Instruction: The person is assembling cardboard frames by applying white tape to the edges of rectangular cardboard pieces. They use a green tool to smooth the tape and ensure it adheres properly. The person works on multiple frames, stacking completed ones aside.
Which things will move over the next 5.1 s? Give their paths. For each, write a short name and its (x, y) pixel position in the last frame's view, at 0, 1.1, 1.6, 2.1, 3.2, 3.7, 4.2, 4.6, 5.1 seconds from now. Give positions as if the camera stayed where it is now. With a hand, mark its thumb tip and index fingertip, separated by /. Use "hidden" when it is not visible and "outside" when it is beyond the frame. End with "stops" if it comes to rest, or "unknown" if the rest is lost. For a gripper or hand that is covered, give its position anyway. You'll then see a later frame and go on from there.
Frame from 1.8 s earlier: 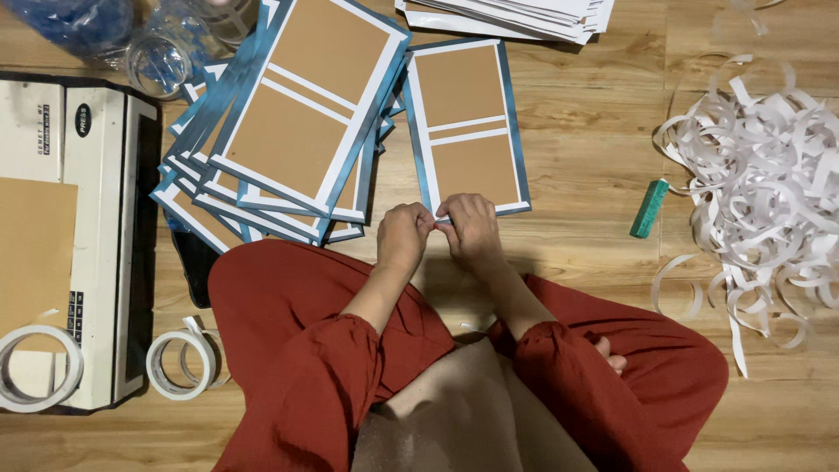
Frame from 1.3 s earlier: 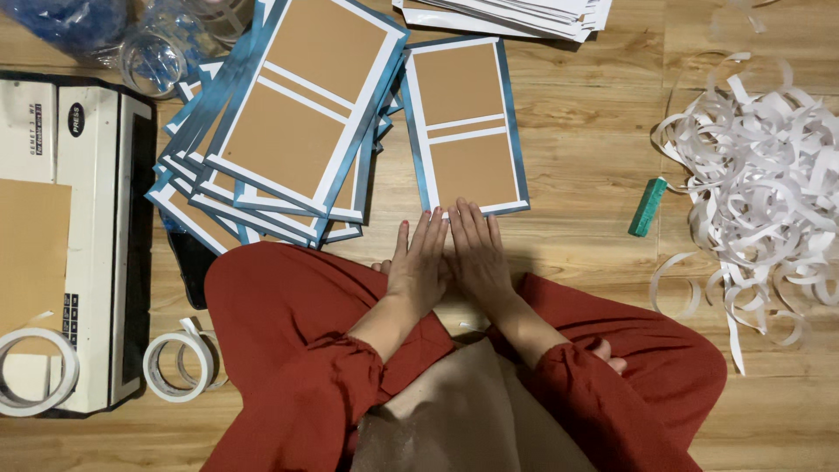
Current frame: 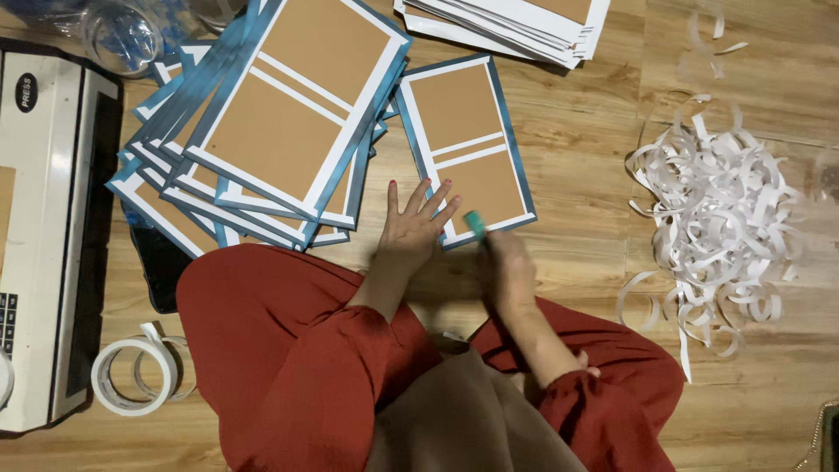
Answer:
blue-edged cardboard cover: (467, 149) (462, 155) (411, 63) (298, 86) stops
cardboard cover with white flaps: (511, 10) (511, 10) (511, 10) (511, 10) outside (500, 180) (480, 171) stops
green smoothing tool: (477, 228) (594, 253) stops
left hand: (438, 227)/(458, 199) (425, 209)/(404, 191) (369, 131)/(335, 89) (475, 19)/outside outside (468, 239)/(478, 223) (410, 225)/(430, 202) stops
right hand: (482, 252)/(485, 245) (512, 203)/(529, 201) (512, 212)/(514, 207) (479, 196)/(506, 158) (487, 187)/(517, 155) (549, 213)/(561, 216) (417, 256)/(420, 247) (422, 250)/(424, 247) (440, 235)/(443, 232)

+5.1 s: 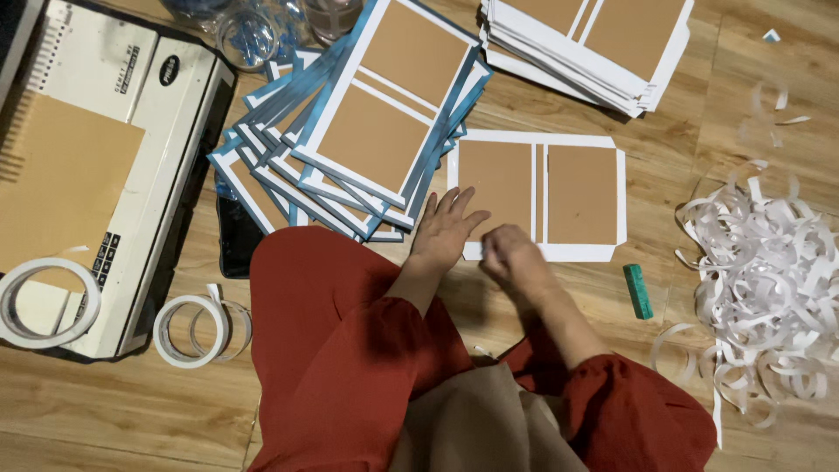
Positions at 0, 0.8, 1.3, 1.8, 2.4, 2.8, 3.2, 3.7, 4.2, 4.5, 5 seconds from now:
green smoothing tool: (637, 291) (637, 291) (637, 291) (637, 291) (637, 291) (637, 291) (637, 291) (555, 256) (589, 243) (459, 241) (575, 242)
left hand: (468, 236)/(485, 219) (505, 266)/(510, 225) (492, 246)/(518, 230) (498, 259)/(512, 224) (507, 240)/(514, 217) (510, 234)/(515, 216) (496, 231)/(508, 206) (488, 230)/(501, 201) (478, 224)/(496, 197) (468, 216)/(493, 201) (469, 224)/(494, 205)
right hand: (493, 251)/(496, 248) (602, 230)/(615, 250) (542, 277)/(542, 250) (542, 264)/(539, 242) (537, 245)/(553, 229) (508, 259)/(532, 222) (549, 269)/(588, 240) (550, 267)/(560, 257) (575, 251)/(589, 249) (455, 250)/(464, 240) (562, 253)/(576, 251)

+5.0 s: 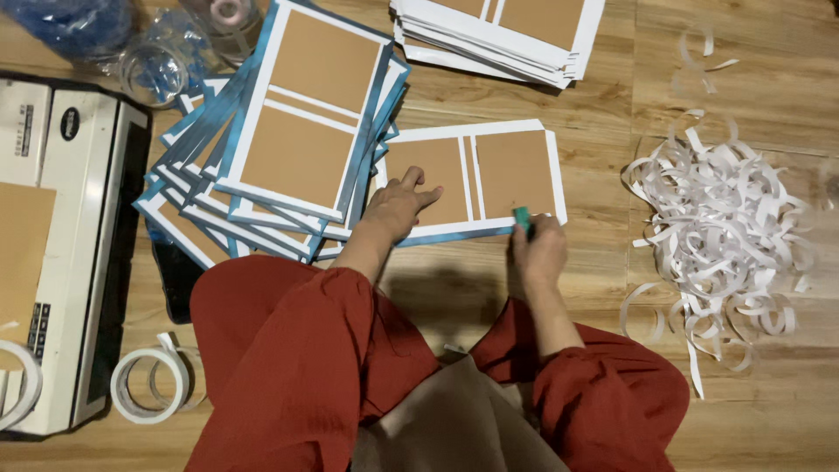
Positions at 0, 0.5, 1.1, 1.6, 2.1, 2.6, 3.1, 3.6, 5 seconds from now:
cardboard cover with white flaps: (471, 180) (471, 180) (471, 182) (484, 220) (504, 243) (475, 249) (458, 268) (485, 205) (484, 204)
green smoothing tool: (523, 220) (480, 223) (539, 216) (626, 246) stops
left hand: (414, 221)/(437, 198) (416, 224)/(440, 200) (415, 223)/(441, 201) (432, 238)/(414, 201) (474, 331)/(467, 326) (485, 354)/(481, 329) (493, 354)/(485, 345) (397, 231)/(420, 210) (395, 229)/(420, 213)
right hand: (515, 232)/(528, 228) (478, 232)/(486, 228) (529, 227)/(540, 224) (528, 248)/(526, 262) (529, 241)/(566, 247) (481, 234)/(527, 217) (491, 225)/(491, 211) (426, 244)/(429, 239) (411, 257)/(417, 252)

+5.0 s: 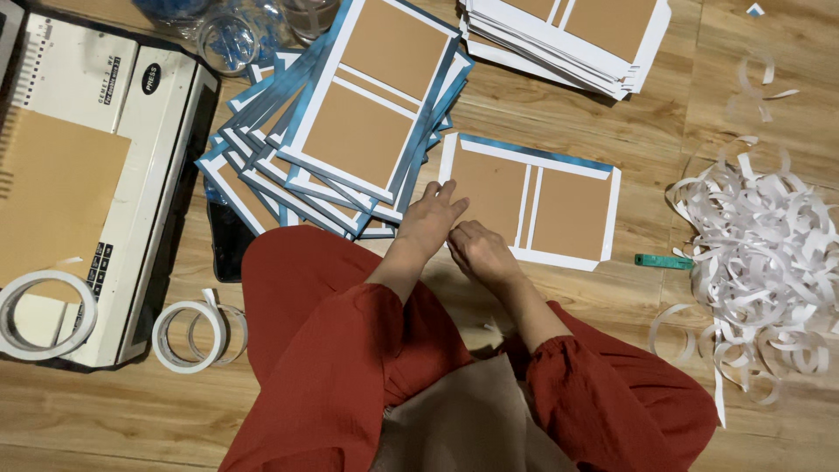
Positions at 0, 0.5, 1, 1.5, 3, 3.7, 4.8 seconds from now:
left hand: (438, 218)/(464, 205) (437, 218)/(465, 205) (439, 218)/(464, 206) (438, 217)/(465, 205) (441, 227)/(468, 202) (490, 251)/(500, 210) (523, 266)/(535, 227)
right hand: (450, 247)/(456, 243) (460, 244)/(462, 238) (453, 242)/(455, 238) (450, 247)/(456, 242) (754, 250)/(764, 249) (592, 227)/(618, 229) (533, 244)/(544, 228)

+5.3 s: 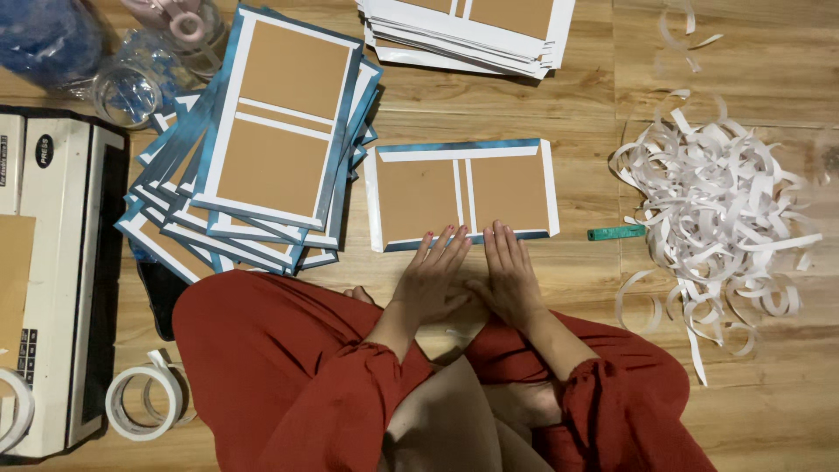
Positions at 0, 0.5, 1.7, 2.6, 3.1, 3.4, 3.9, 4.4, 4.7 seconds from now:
cardboard cover with white flaps: (463, 194) (461, 189) (470, 190) (467, 191) (465, 192) (467, 186) (476, 188) (476, 203) (443, 181)
green smoothing tool: (616, 232) (616, 232) (446, 239) (441, 237) (535, 176) (445, 143) (630, 175) stops
left hand: (465, 300)/(470, 237) (426, 241)/(413, 200) (399, 222)/(427, 208) (399, 236)/(414, 206) (395, 240)/(409, 202) (392, 241)/(403, 200) (407, 232)/(395, 156) (441, 257)/(433, 240) (400, 244)/(397, 214)
right hand: (465, 283)/(487, 229) (530, 243)/(551, 203) (444, 248)/(454, 244) (451, 242)/(460, 239) (528, 188)/(539, 183) (454, 155)/(458, 145) (555, 212)/(558, 221) (493, 230)/(508, 232) (459, 252)/(458, 248)

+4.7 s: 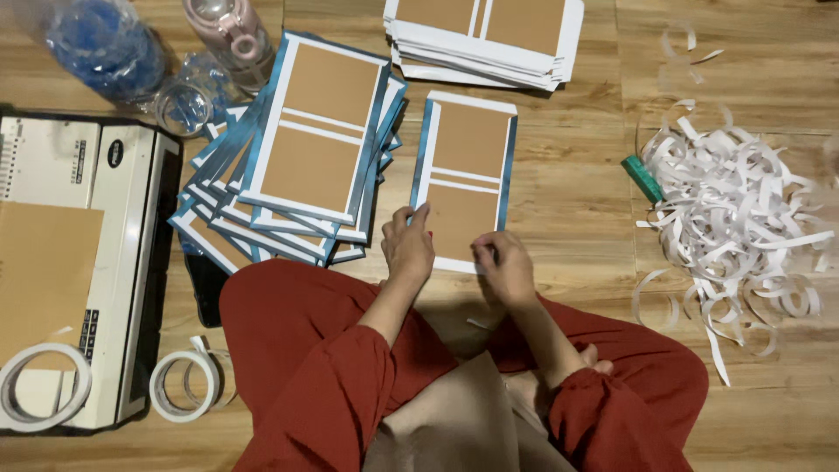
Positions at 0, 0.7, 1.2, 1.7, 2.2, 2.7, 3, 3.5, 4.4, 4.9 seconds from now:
left hand: (426, 238)/(422, 211) (418, 242)/(434, 216) (417, 243)/(436, 212) (417, 243)/(440, 214) (419, 245)/(442, 216) (418, 247)/(440, 219) (421, 242)/(442, 213) (425, 248)/(439, 217) (462, 261)/(446, 224) (456, 241)/(448, 231)
right hand: (479, 248)/(479, 244) (435, 265)/(439, 263) (434, 264)/(435, 267) (432, 264)/(437, 268) (439, 264)/(445, 261) (436, 264)/(440, 262) (492, 240)/(493, 240) (552, 233)/(554, 237) (481, 266)/(487, 231) (487, 254)/(492, 229)

